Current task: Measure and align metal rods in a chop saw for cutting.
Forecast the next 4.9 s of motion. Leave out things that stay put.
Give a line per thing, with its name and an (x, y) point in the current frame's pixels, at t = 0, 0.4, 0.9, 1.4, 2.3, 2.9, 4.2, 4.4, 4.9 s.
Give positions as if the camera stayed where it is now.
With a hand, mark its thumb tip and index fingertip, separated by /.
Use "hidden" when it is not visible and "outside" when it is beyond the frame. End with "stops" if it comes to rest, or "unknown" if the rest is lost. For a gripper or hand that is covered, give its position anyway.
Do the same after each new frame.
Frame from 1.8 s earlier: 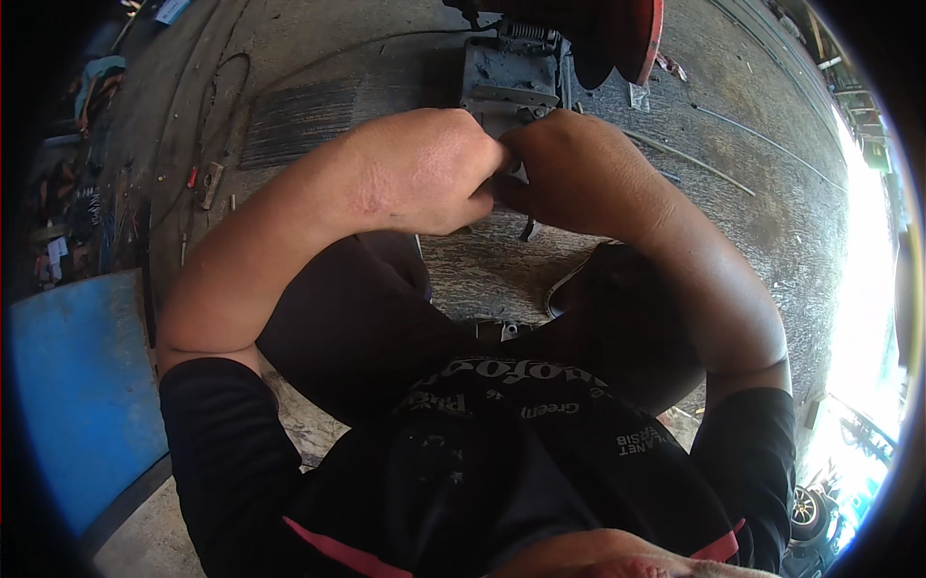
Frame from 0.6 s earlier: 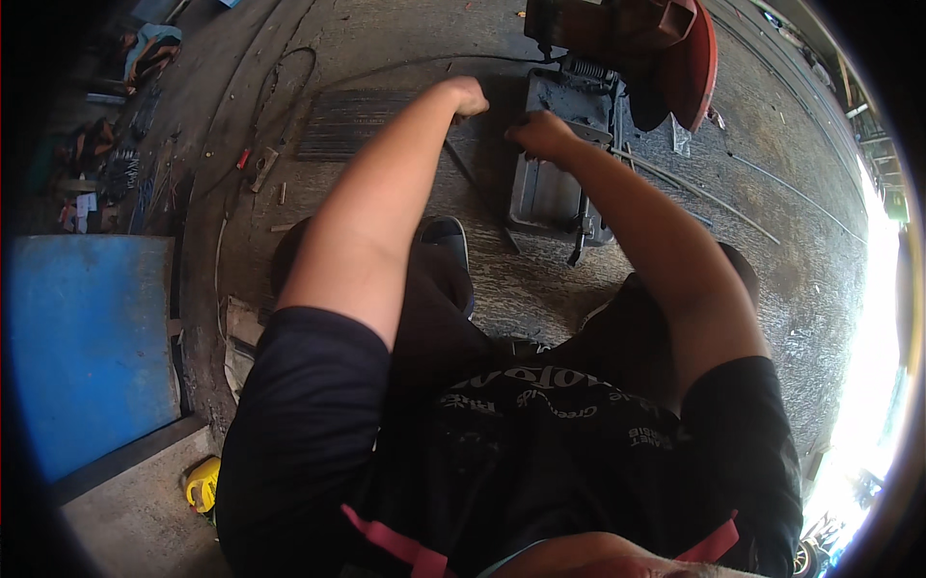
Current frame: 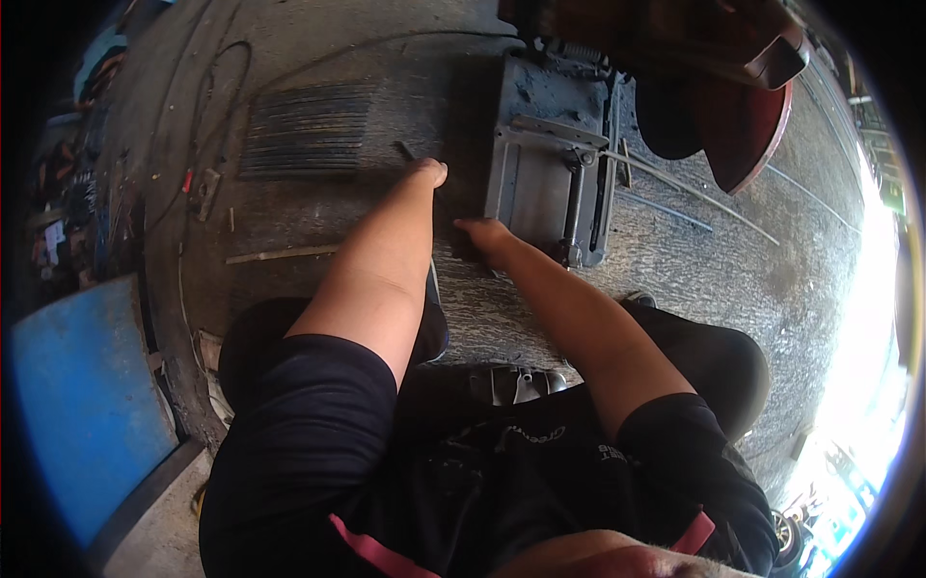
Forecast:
short dark rebar piece: (438, 195) (435, 202) (403, 132) (490, 126) (532, 145) (527, 143) stops
long steel rod: (694, 192) (694, 192) (694, 192) (694, 192) (695, 201) (670, 186) (608, 156) stops
left hand: (441, 169)/(433, 176) (428, 179)/(425, 189) (366, 113)/(368, 124) (454, 108)/(451, 114) (484, 127)/(487, 132) (450, 152)/(452, 151) (485, 129)/(486, 134) (491, 128)/(491, 144) (482, 123)/(485, 131)
right hand: (456, 222)/(455, 229) (458, 220)/(460, 226) (455, 222)/(455, 207) (580, 185)/(573, 184) (627, 172)/(629, 168) (634, 160)/(628, 168) (625, 160)/(620, 158) stops

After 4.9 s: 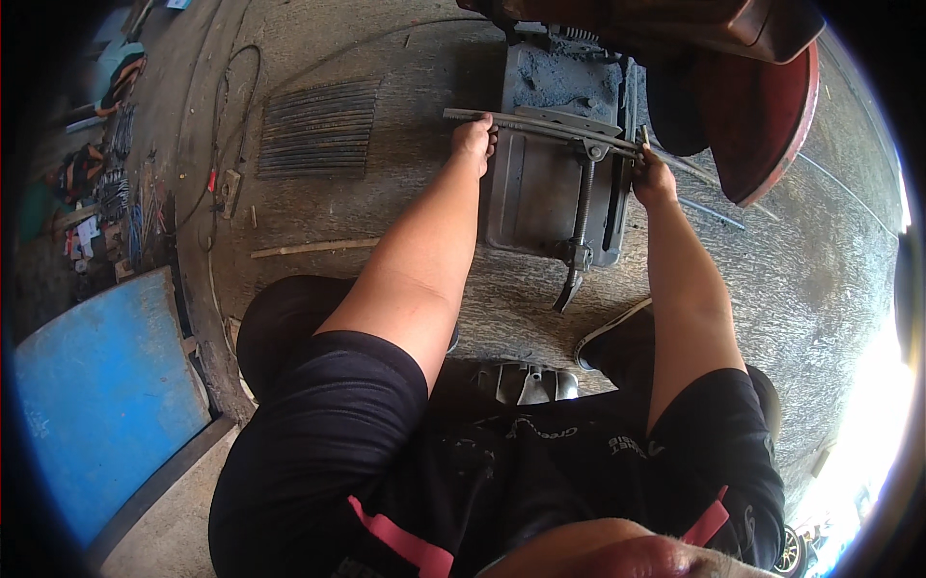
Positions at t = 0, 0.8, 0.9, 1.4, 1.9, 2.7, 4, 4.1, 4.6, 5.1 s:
long steel rod: (625, 144) (621, 142) (620, 142) (621, 142) (621, 143) (617, 142) (623, 143) (621, 143) (614, 142) (746, 201)
red chop saw head: (706, 55) (706, 55) (706, 55) (706, 55) (706, 55) (706, 55) (706, 55) (706, 55) (690, 52) (644, 138)
left hand: (491, 113)/(494, 122) (490, 117)/(492, 123) (489, 117)/(492, 125) (487, 115)/(491, 122) (485, 111)/(485, 116) (451, 110)/(453, 112) (450, 107)/(456, 111) stops
right hand: (645, 146)/(642, 147) (644, 143)/(641, 149) (645, 142)/(642, 148) (645, 144)/(644, 152) (642, 147)/(640, 151) (644, 149)/(644, 149) (680, 152)/(683, 151) (712, 128)/(719, 119) (745, 48)/(783, 15) (672, 219)/(741, 195)

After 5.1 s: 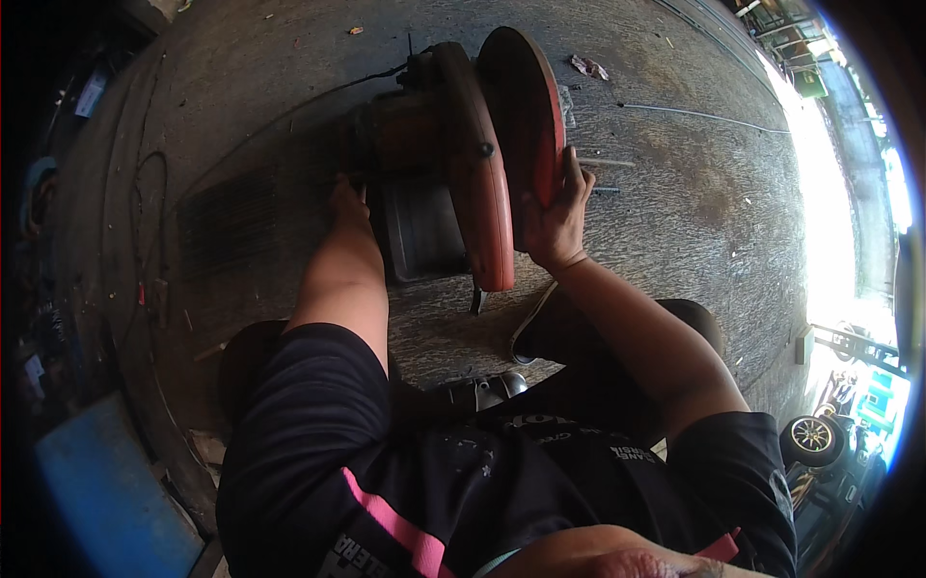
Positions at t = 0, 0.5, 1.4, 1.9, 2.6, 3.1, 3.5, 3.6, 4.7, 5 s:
red chop saw head: (485, 142) (477, 158) (474, 157) (474, 158) (474, 160) (473, 159) (472, 159) (473, 158) (476, 142) (477, 141)
left hand: (339, 175)/(344, 175) (360, 196)/(340, 177) (360, 171)/(360, 186) (350, 169)/(357, 177) (354, 171)/(355, 184) (345, 172)/(360, 186) (353, 170)/(366, 187) (353, 171)/(365, 189) (342, 174)/(356, 189) (348, 174)/(356, 188)
right hand: (532, 195)/(575, 150) (518, 223)/(561, 187) (520, 226)/(562, 192) (520, 226)/(563, 191) (520, 226)/(563, 190) (520, 226)/(562, 190) (521, 227)/(563, 189) (521, 227)/(563, 189) (530, 199)/(572, 152) (532, 199)/(573, 153)

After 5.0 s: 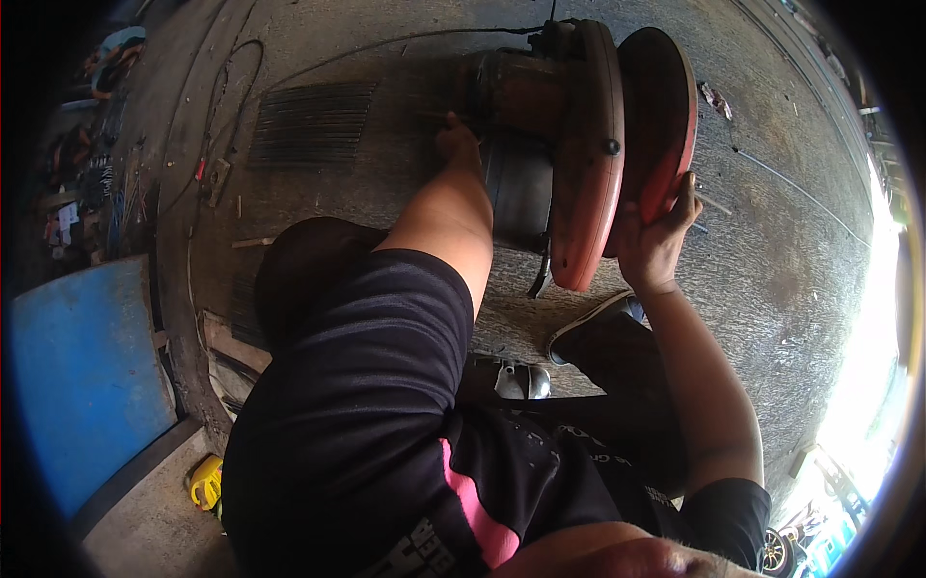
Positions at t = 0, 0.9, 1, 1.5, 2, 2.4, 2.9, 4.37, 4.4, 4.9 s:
short dark rebar piece: hidden (433, 119) (433, 118) (513, 133) stops
long steel rod: (710, 201) (710, 200) (712, 202) (580, 145) stops
red chop saw head: (602, 124) (602, 130) (602, 129) (657, 70) (653, 50) (655, 50) (655, 61) stops
right hand: (634, 205)/(692, 176) (633, 206)/(691, 175) (635, 205)/(693, 172) (708, 55)/(742, 33) (712, 48)/(735, 21) stops

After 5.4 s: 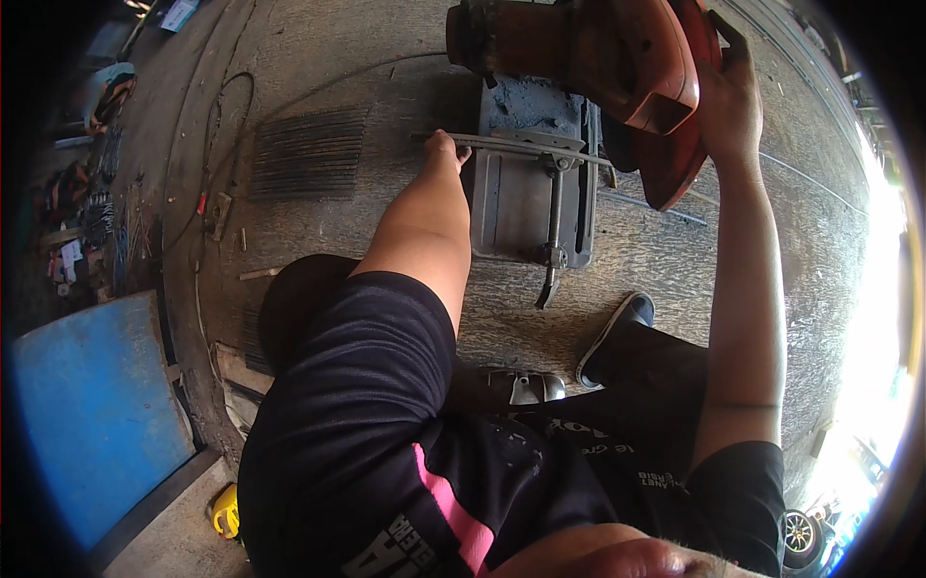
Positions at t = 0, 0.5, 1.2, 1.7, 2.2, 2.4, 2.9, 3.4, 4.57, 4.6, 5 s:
long steel rod: (576, 156) (581, 157) (542, 149) (716, 195) (688, 186) (688, 186) (689, 185) (689, 189) stops
red chop saw head: (634, 69) (621, 90) (612, 106) (598, 124) (578, 153) stops
left hand: (438, 131)/(447, 134) (434, 129)/(441, 133) (433, 132)/(438, 135) (435, 135)/(438, 134) (431, 130)/(442, 132) (430, 129)/(443, 132) (437, 128)/(453, 138) (442, 127)/(457, 141) (467, 154)/(451, 150) (469, 154)/(452, 150) (466, 160)/(447, 161)
right hand: (690, 49)/(708, 14) (686, 94)/(719, 49) (669, 125)/(708, 76) (652, 177)/(694, 133) (611, 233)/(655, 211) stops

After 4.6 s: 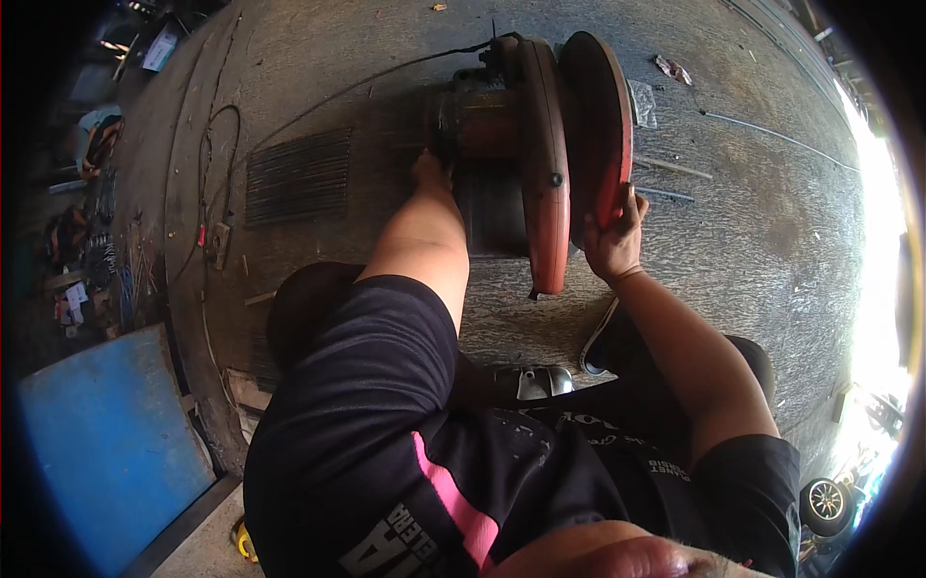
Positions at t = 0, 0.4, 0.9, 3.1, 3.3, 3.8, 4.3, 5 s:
long steel rod: (666, 166) (666, 166) (666, 166) (666, 166) (666, 166) (653, 170) (644, 163) (646, 162)
vise screw with crank handle: (534, 293) (534, 293) (534, 293) (542, 267) (539, 265) (540, 272) stops
left hand: (452, 161)/(436, 159) (450, 167)/(432, 170) (411, 194)/(399, 194) (447, 170)/(450, 172) (460, 187)/(458, 187) (511, 163)/(508, 142) (522, 164)/(512, 140) (515, 164)/(502, 137)

